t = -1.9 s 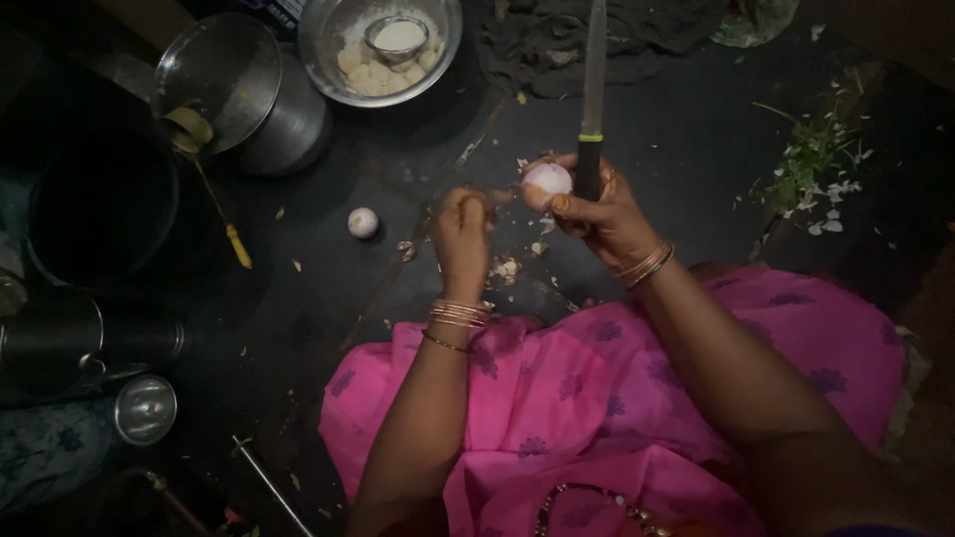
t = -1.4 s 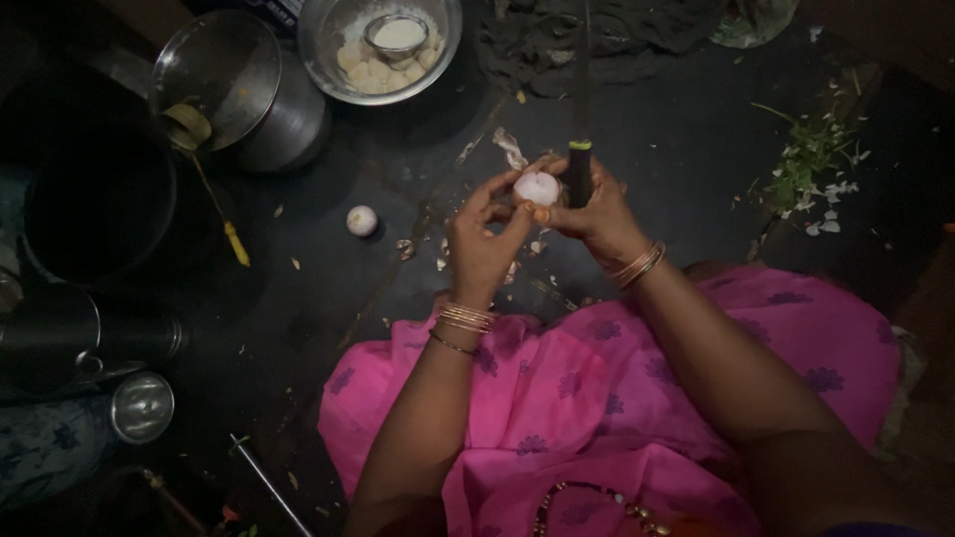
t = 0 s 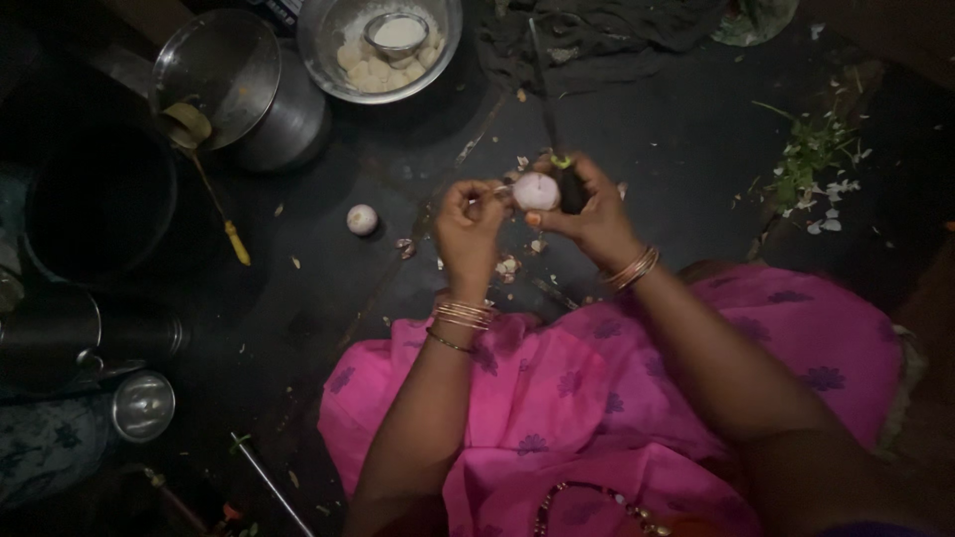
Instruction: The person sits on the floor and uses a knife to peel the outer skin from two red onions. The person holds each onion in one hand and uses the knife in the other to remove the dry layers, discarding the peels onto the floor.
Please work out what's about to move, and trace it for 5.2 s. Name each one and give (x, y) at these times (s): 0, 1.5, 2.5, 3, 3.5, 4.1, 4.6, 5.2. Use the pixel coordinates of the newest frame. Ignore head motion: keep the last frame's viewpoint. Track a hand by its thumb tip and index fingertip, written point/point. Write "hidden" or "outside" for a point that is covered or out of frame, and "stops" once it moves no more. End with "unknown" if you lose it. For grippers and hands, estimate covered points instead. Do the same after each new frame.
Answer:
small red onion: (536, 192) (543, 187) (553, 179) (537, 188) (538, 186) (542, 185) (537, 191) (552, 176)
knife with black and green handle: (558, 152) (579, 143) (584, 136) (569, 150) (572, 148) (575, 153) (566, 162) (589, 140)
left hand: (498, 196)/(489, 187) (512, 198)/(513, 182) (494, 197)/(483, 200) (535, 207)/(518, 176) (505, 201)/(502, 176) (520, 196)/(517, 184) (513, 197)/(509, 190) (487, 191)/(476, 199)
right hand: (528, 220)/(540, 166) (534, 215)/(550, 161) (570, 176)/(553, 153) (544, 198)/(540, 166) (538, 198)/(543, 162) (533, 202)/(548, 160) (530, 209)/(542, 169) (568, 170)/(552, 148)

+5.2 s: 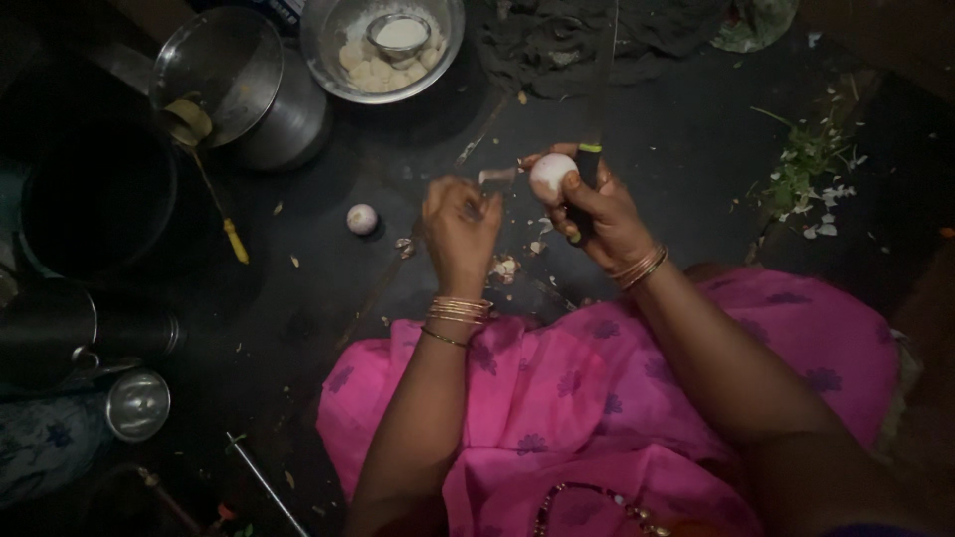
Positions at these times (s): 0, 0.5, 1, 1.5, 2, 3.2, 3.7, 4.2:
small red onion: (554, 178) (548, 186) (558, 175) (539, 183) (534, 186) (537, 186) (535, 195) (543, 180)
knife with black and green handle: (591, 143) (579, 146) (590, 138) (572, 150) (564, 156) (571, 160) (562, 159) (577, 151)
left hand: (488, 192)/(478, 199) (517, 193)/(510, 160) (526, 208)/(507, 223) (516, 194)/(516, 172) (526, 200)/(513, 174) (519, 191)/(510, 184) (490, 184)/(483, 179) (524, 196)/(512, 169)
right hand: (570, 172)/(554, 150) (569, 175)/(548, 160) (579, 162)/(558, 155) (554, 175)/(547, 162) (540, 188)/(533, 164) (531, 196)/(548, 165) (547, 189)/(534, 169) (546, 187)/(546, 159)

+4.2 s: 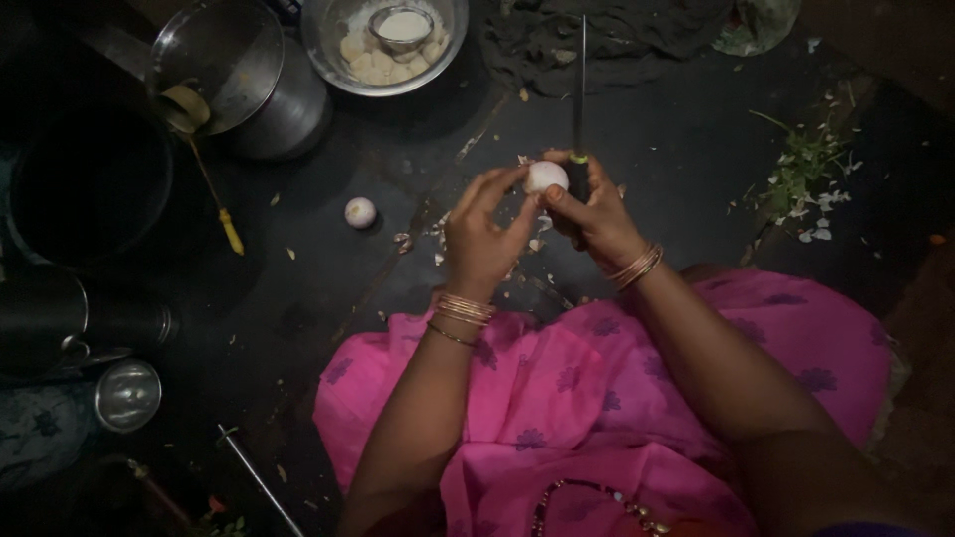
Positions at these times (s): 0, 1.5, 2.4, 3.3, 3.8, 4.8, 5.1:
small red onion: (546, 180) (550, 189) (552, 182) (544, 182) (554, 173) (533, 188) (530, 196)
knife with black and green handle: (580, 152) (575, 153) (583, 152) (574, 161) (590, 148) (567, 168) (565, 176)
left hand: (527, 196)/(516, 169) (520, 198)/(527, 178) (533, 227)/(533, 231) (532, 209)/(531, 198) (513, 236)/(497, 220) (532, 201)/(514, 173) (501, 195)/(506, 183)
right hand: (549, 187)/(549, 160) (575, 166)/(545, 168) (572, 164)/(544, 157) (555, 175)/(545, 161) (573, 157)/(559, 149) (539, 194)/(542, 165) (536, 202)/(539, 170)

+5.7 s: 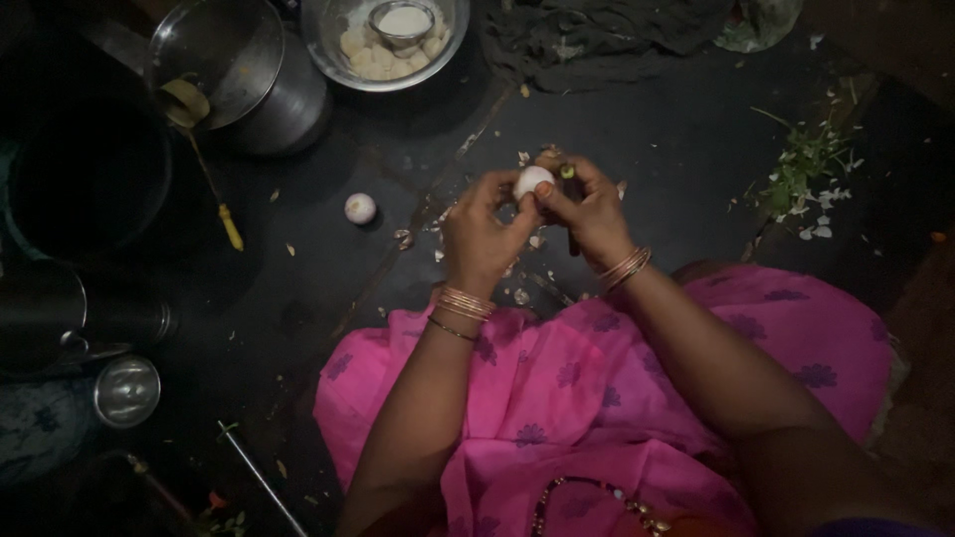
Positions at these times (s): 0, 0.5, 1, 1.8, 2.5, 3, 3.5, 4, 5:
knife with black and green handle: (567, 169) (559, 177) (571, 165) (570, 170) (592, 156) (581, 159) stops
left hand: (532, 195)/(516, 177) (524, 200)/(513, 188) (510, 186)/(510, 172) (523, 196)/(512, 183) (468, 181)/(465, 187) (530, 194)/(518, 170) (503, 192)/(504, 186) (522, 202)/(511, 181) (508, 191)/(506, 178)
right hand: (542, 185)/(542, 163) (533, 193)/(537, 175) (548, 180)/(544, 165) (538, 185)/(542, 167) (569, 163)/(548, 152) (559, 169)/(546, 146) (550, 181)/(536, 159) (549, 179)/(541, 157) (567, 161)/(542, 158)

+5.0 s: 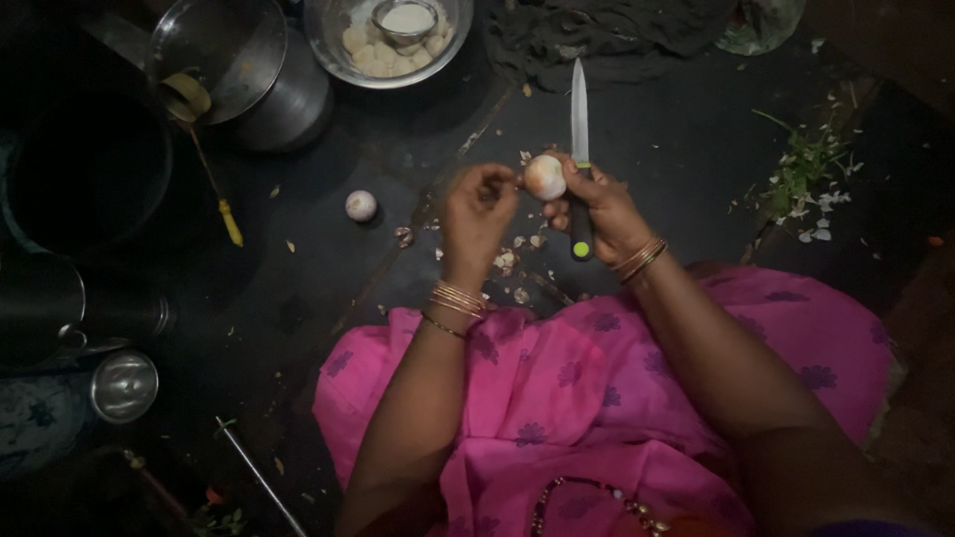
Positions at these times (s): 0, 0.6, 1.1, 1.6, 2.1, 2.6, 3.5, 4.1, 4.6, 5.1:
small red onion: (545, 178) (555, 176) (521, 171) (540, 182) (537, 193) (535, 198) (544, 175) (557, 181) (547, 191) (544, 206)
knife with black and green handle: (582, 161) (572, 173) (573, 165) (578, 164) (561, 173) (558, 173) (579, 159) (574, 159) (570, 167) (565, 181)
left hand: (511, 189)/(509, 176) (501, 189)/(503, 154) (516, 184)/(501, 155) (526, 193)/(521, 163) (529, 210)/(516, 184) (528, 215)/(512, 190) (516, 185)/(513, 178) (495, 177)/(482, 170) (547, 208)/(533, 175) (524, 198)/(525, 190)
right hand: (570, 159)/(545, 156) (575, 163)/(548, 168) (559, 168)/(537, 174) (536, 203)/(546, 162) (544, 189)/(535, 181) (536, 202)/(533, 190) (544, 191)/(550, 156) (581, 158)/(550, 160) (559, 170)/(542, 190) (549, 181)/(538, 200)

